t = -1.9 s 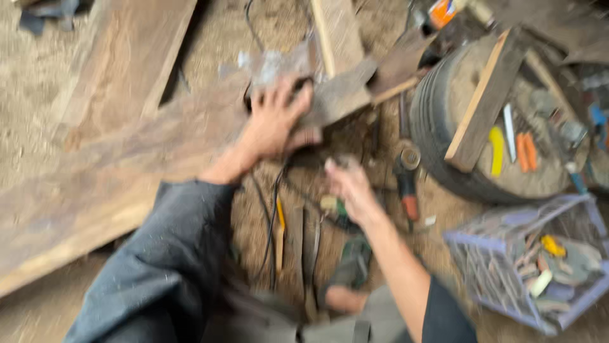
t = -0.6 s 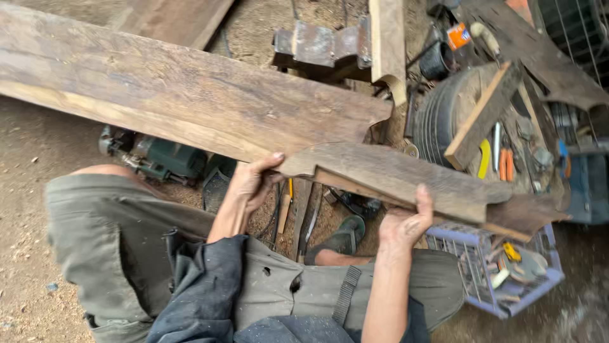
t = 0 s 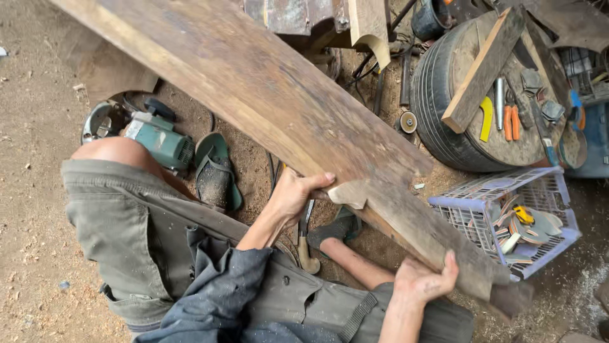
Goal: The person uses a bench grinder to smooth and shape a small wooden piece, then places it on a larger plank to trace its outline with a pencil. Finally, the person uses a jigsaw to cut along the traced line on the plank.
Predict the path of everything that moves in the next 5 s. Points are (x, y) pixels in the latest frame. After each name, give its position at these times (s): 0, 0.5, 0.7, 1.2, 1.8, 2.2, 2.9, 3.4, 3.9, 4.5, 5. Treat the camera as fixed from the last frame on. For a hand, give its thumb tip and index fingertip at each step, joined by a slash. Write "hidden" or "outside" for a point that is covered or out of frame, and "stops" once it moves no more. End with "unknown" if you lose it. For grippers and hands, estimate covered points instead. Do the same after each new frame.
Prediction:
large brown plank with a cut-out end: (276, 100) (324, 84) (319, 83) (337, 120) (337, 117) (343, 128) (335, 113) (355, 218) (355, 218) (355, 218) (339, 124)
small shaped wooden template piece: (419, 229) (363, 197) (343, 176) (315, 166) (323, 165) (324, 172) (322, 163) (389, 170) (338, 164) (317, 171) (313, 170)
left hand: (331, 172)/(333, 164) (308, 100)/(307, 93) (276, 81)/(293, 81) (294, 121)/(275, 106) (305, 154)/(283, 135) (309, 156)/(289, 136) (308, 156)/(286, 139) (369, 203)/(389, 138) (292, 100)/(310, 100) (286, 135)/(299, 144) (296, 143)/(287, 133)
right hand: (452, 253)/(448, 233) (376, 222)/(373, 208) (356, 195)/(346, 180) (326, 254)/(322, 246) (358, 243)/(372, 228) (359, 242)/(372, 224) (353, 244)/(366, 227) (433, 206)/(447, 188) (348, 213)/(368, 165) (337, 232)/(344, 202) (339, 236)/(352, 207)

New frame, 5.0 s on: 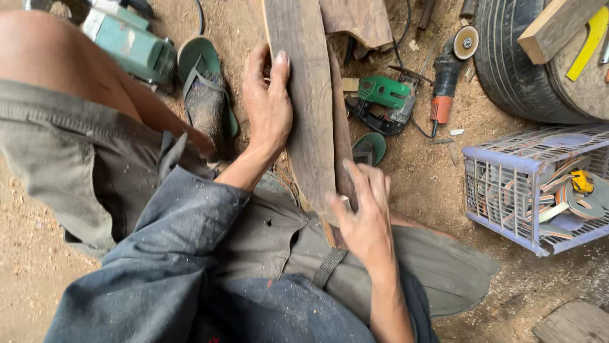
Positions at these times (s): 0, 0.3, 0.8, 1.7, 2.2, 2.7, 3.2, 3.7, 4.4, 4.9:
large brown plank with a cut-out end: (343, 24) (345, 119) (347, 131) (347, 4) (363, 10) (373, 11) (328, 17) (368, 32) (352, 18) (344, 102)
small shaped wooden template piece: (306, 100) (315, 117) (317, 112) (316, 97) (317, 92) (321, 86) (271, 82) (319, 90) (311, 80) (312, 99)
left hand: (282, 56)/(272, 40) (281, 58)/(274, 40) (281, 62)/(270, 38) (295, 86)/(280, 59) (295, 88)/(281, 63) (288, 79)/(287, 60) (253, 73)/(291, 74) (306, 101)/(286, 73) (300, 112)/(286, 88) (300, 121)/(286, 99)
right hand: (328, 195)/(351, 160) (333, 223)/(364, 200) (346, 216)/(369, 199) (349, 216)/(372, 199) (355, 216)/(375, 199) (359, 220)/(376, 206) (287, 243)/(270, 228) (340, 205)/(357, 189) (351, 201)/(363, 180) (355, 207)/(367, 187)

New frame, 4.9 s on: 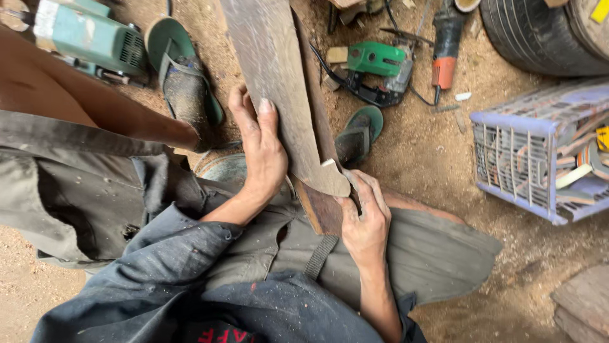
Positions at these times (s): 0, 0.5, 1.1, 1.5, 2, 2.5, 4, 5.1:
large brown plank with a cut-out end: (312, 76) (315, 105) outside outside (313, 93) outside outside outside
small shaped wooden template piece: (276, 76) (276, 89) (275, 79) (285, 75) (279, 84) (273, 66) (270, 53) (284, 73)
left hand: (265, 103)/(247, 79) (265, 105)/(260, 97) (261, 116)/(262, 111) (264, 114)/(269, 105) (268, 112)/(270, 100) (274, 113)/(269, 97) (262, 51)/(225, 31) (262, 59)/(279, 46)

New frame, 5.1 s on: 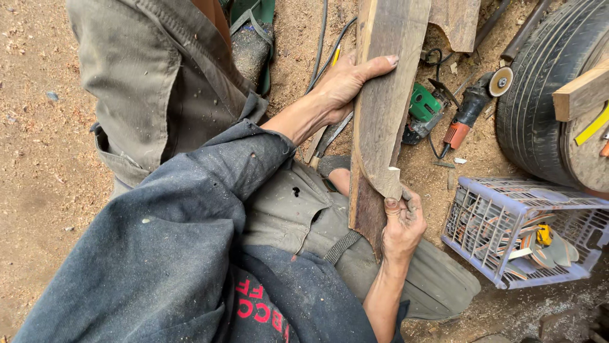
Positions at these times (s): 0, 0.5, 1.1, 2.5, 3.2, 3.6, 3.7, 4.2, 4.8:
large brown plank with a cut-out end: (447, 17) (409, 119) (396, 94) (403, 104) (396, 117) (451, 16) (458, 16) (437, 2) outside
small shaped wooden template piece: (388, 81) (391, 85) (377, 77) (379, 92) (378, 93) (386, 83) (388, 75) (374, 50) (384, 51)
yellow pencil: (336, 56) (336, 56) (336, 56) (336, 56) (336, 56) (336, 56) (336, 56) (336, 56) (376, 32)
left hand: (390, 63)/(395, 57) (397, 64)/(397, 64) (386, 51)/(382, 47) (386, 61)/(382, 54) (386, 59)/(387, 61) (391, 60)/(392, 67) (391, 61)/(391, 68) (378, 59)/(368, 56) (390, 57)/(383, 54)
right hand: (388, 197)/(398, 185) (388, 201)/(402, 184) (390, 230)/(387, 209) (375, 200)/(396, 189) (372, 200)/(390, 189) (401, 200)/(410, 182) (439, 188)/(443, 172) (357, 107)/(360, 106) (347, 79)/(348, 74)

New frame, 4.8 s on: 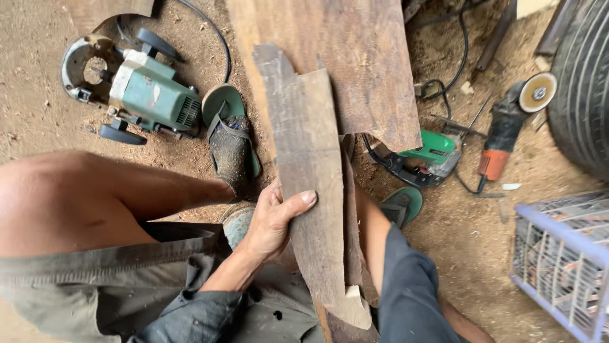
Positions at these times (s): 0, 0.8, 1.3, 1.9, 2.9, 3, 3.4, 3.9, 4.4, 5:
large brown plank with a cut-out end: (347, 57) (307, 23) (342, 78) (344, 215) (347, 231) (342, 230) (345, 238) (344, 246) (338, 227) (339, 102)
small shaped wooden template piece: (309, 181) (307, 182) (307, 177) (311, 209) (314, 212) (309, 212) (312, 220) (314, 217) (309, 217) (326, 220)
yellow pencil: (334, 120) (391, 77) (374, 170) (380, 300) (404, 332) outside outside outside outside (250, 188)
left hand: (310, 197)/(316, 175) (303, 198)/(315, 176) (305, 196)/(311, 172) (304, 198)/(310, 179) (305, 198)/(311, 181) (302, 199)/(309, 179) (301, 201)/(315, 182) (300, 203)/(315, 190) (294, 205)/(308, 182) (306, 191)/(309, 184)
right hand: (328, 152)/(331, 143) (349, 75)/(344, 70) (344, 148)/(348, 147) (346, 294)/(352, 291) (375, 310)/(376, 308) (382, 321)/(384, 319) outside outside outside (243, 204)/(261, 194)

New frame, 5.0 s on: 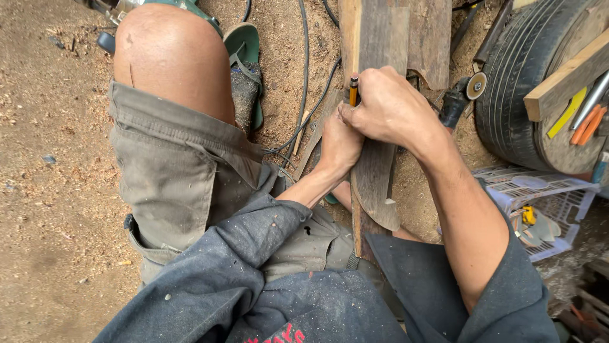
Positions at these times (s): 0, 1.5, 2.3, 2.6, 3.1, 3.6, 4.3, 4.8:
large brown plank with a cut-out end: (419, 38) outside outside outside outside (426, 17) (426, 17) (416, 63)
small shaped wooden template piece: (379, 143) (378, 91) (378, 85) (377, 84) (379, 84) (368, 102) (318, 112) hidden
yellow pencil: (354, 93) outside outside outside outside (481, 108) (415, 157) (355, 152)
left hand: (365, 117)/(366, 113) (379, 110)/(371, 98) (379, 108)/(372, 98) (380, 107)/(373, 97) (382, 107)/(373, 98) (379, 139)/(364, 81) (327, 68)/(324, 73) (376, 53)/(374, 54)
right hand: (346, 106)/(359, 101) outside outside outside outside (467, 99)/(460, 94) (411, 169)/(407, 164) (357, 162)/(357, 160)

